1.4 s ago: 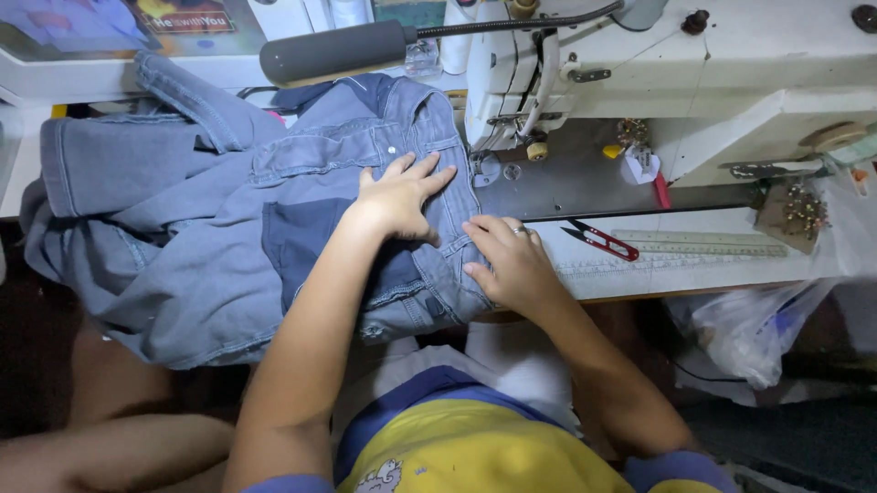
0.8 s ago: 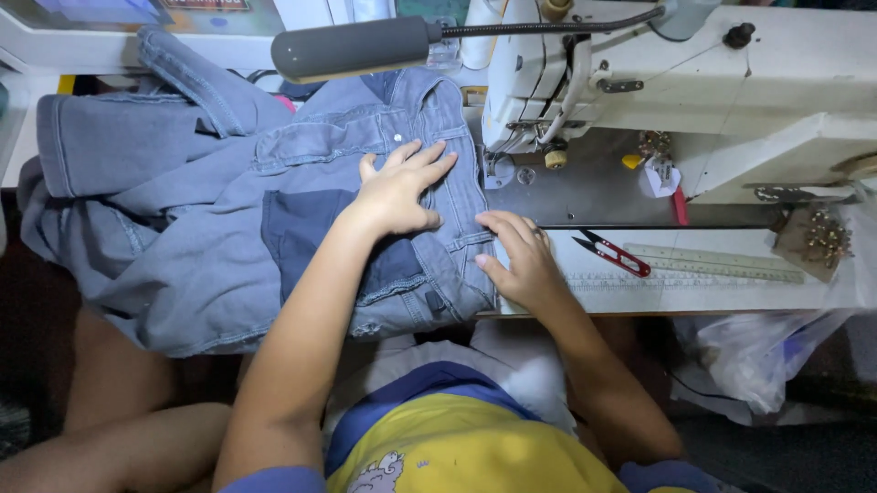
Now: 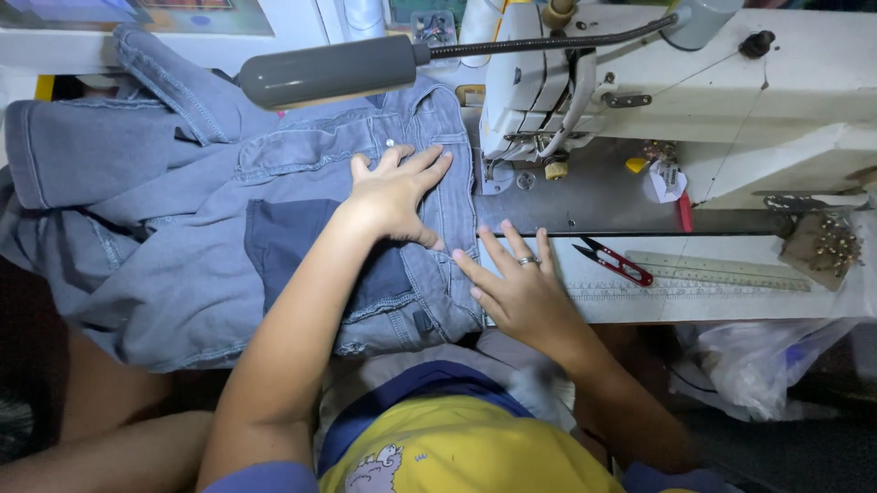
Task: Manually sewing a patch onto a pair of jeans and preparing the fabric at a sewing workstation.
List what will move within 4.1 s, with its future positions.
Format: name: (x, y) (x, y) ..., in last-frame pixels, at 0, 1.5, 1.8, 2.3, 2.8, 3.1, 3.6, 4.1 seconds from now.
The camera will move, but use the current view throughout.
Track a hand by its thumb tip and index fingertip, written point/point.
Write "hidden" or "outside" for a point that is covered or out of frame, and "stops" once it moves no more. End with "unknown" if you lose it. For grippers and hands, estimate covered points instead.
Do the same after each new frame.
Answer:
gray-blue jeans: (249, 219) (253, 225) (252, 223) (252, 223) (252, 224) (251, 228) (241, 236) (242, 238)
left hand: (442, 249)/(445, 162) (441, 212)/(441, 203) (453, 207)/(452, 192) (446, 202)/(462, 169) (453, 205)/(452, 178) (451, 191)/(449, 192) (385, 209)/(377, 177) (397, 218)/(385, 184)
right hand: (476, 286)/(453, 254) (470, 216)/(471, 206) (477, 210)/(471, 203) (473, 216)/(462, 202) (475, 227)/(491, 200) (449, 255)/(458, 206) (440, 240)/(435, 218) (423, 220)/(418, 206)

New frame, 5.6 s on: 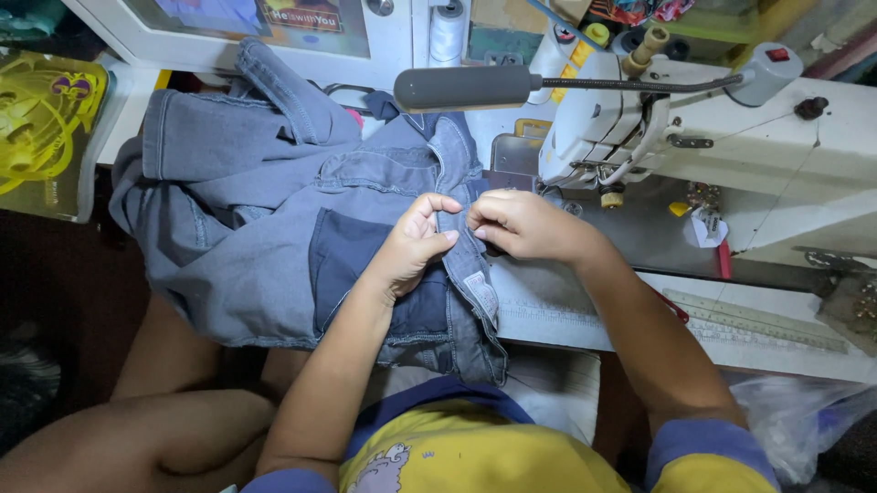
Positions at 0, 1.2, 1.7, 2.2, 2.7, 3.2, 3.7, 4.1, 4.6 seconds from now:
left hand: (455, 232)/(455, 206) (468, 247)/(461, 203) (468, 247)/(459, 192) (463, 240)/(454, 190) (459, 227)/(451, 192) (466, 235)/(459, 194) stops
right hand: (473, 232)/(481, 233) (464, 243)/(468, 235) (482, 233)/(467, 233) (467, 204)/(468, 198) (468, 281)/(473, 266) (484, 228)/(480, 226) (476, 235)/(475, 238) (485, 229)/(482, 223) (480, 207)/(479, 213)

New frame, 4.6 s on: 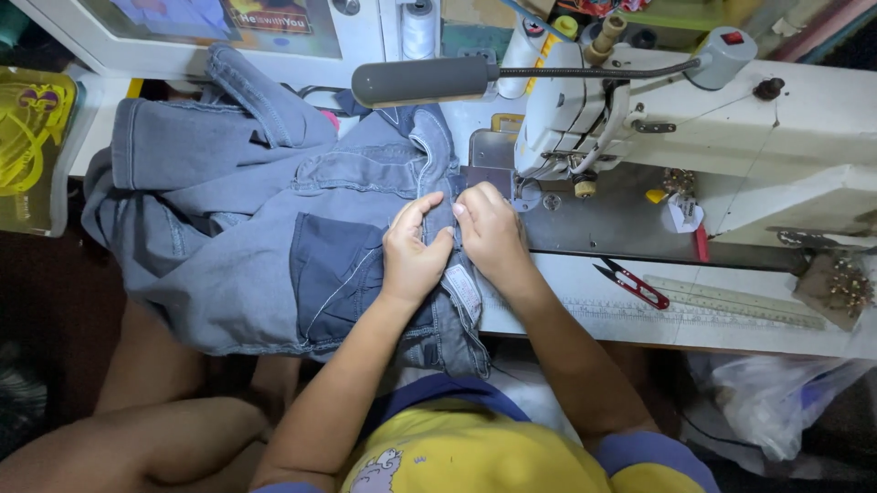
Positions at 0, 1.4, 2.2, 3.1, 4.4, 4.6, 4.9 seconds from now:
red thread snips: (634, 285) (620, 277) (467, 223) (448, 204) hidden hidden (485, 156)
left hand: (446, 230)/(440, 195) (442, 231)/(403, 178) (445, 227)/(427, 196) (444, 228)/(429, 197) (434, 227)/(424, 195) (430, 230)/(420, 201) (426, 229)/(415, 202)
right hand: (458, 202)/(458, 208) (617, 286)/(629, 265) (474, 216)/(462, 208) (444, 209)/(449, 203) (528, 240)/(519, 228) (450, 176)/(451, 173) (463, 158)/(462, 164)

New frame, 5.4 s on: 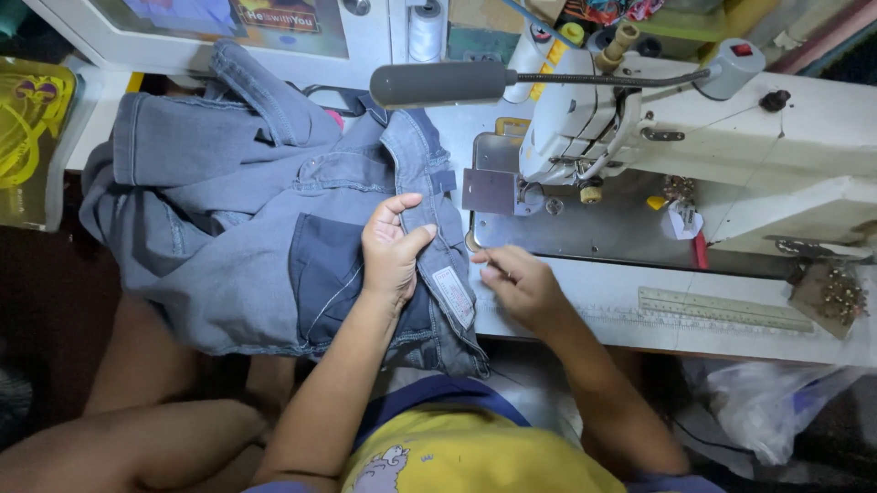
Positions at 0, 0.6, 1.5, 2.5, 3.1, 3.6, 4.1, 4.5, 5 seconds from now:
gray-blue jeans: (295, 227) (298, 224) (303, 224) (308, 203) (324, 204) (333, 210) stops
red thread snips: (543, 213) (596, 268) (616, 281) stops
left hand: (434, 227)/(417, 197) (460, 211)/(468, 186) (484, 206)/(488, 192) (492, 203)/(509, 172) (510, 186)/(524, 176) (508, 212)/(516, 181) (515, 212)/(517, 178) (517, 213)/(515, 175) (521, 207)/(514, 176)
right hand: (484, 267)/(474, 259) (587, 271)/(596, 253) (509, 286)/(512, 260) (498, 263)/(494, 226) (521, 260)/(517, 225) (522, 248)/(530, 227) (530, 228)/(527, 214) (527, 240)/(525, 211) (524, 246)/(527, 211)

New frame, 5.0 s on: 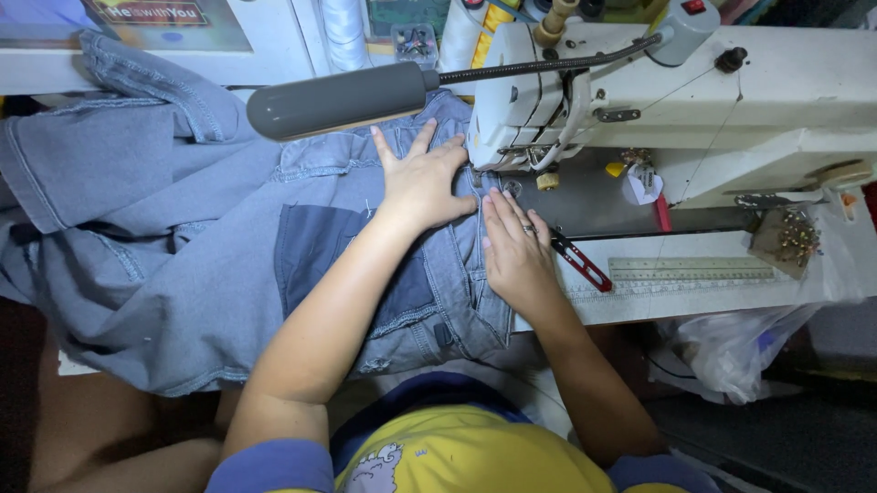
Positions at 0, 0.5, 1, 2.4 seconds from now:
left hand: (478, 200)/(466, 165) (454, 209)/(449, 189) (469, 200)/(462, 199) (467, 196)/(463, 163)

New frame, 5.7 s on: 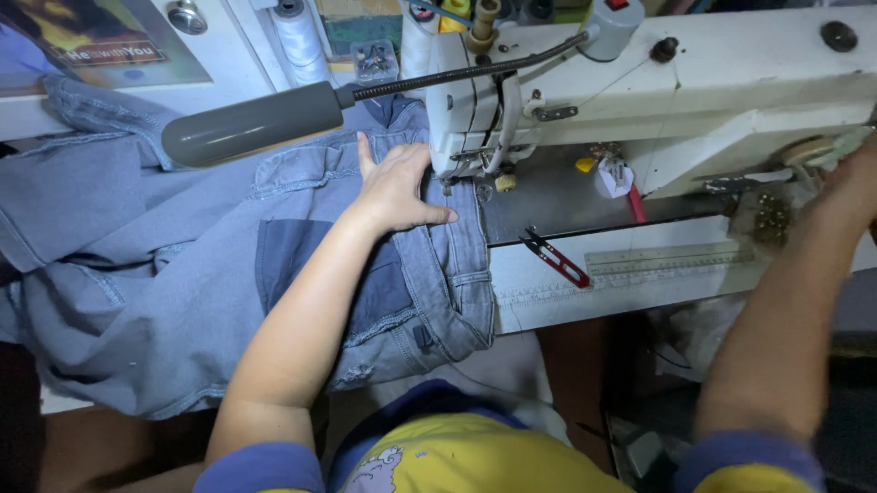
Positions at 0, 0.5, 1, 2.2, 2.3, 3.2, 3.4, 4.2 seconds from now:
left hand: (455, 220)/(442, 162) (455, 222)/(445, 158) (452, 220)/(442, 155) (426, 223)/(427, 168) (423, 222)/(426, 164) (432, 256)/(442, 226) (432, 255)/(443, 222) (455, 259)/(446, 220)
right hand: outside/(869, 171) (473, 192)/(487, 184) (495, 208)/(495, 184) (459, 283)/(452, 264) (456, 290)/(452, 268) (461, 298)/(452, 271) (465, 296)/(452, 271) (487, 305)/(454, 275)

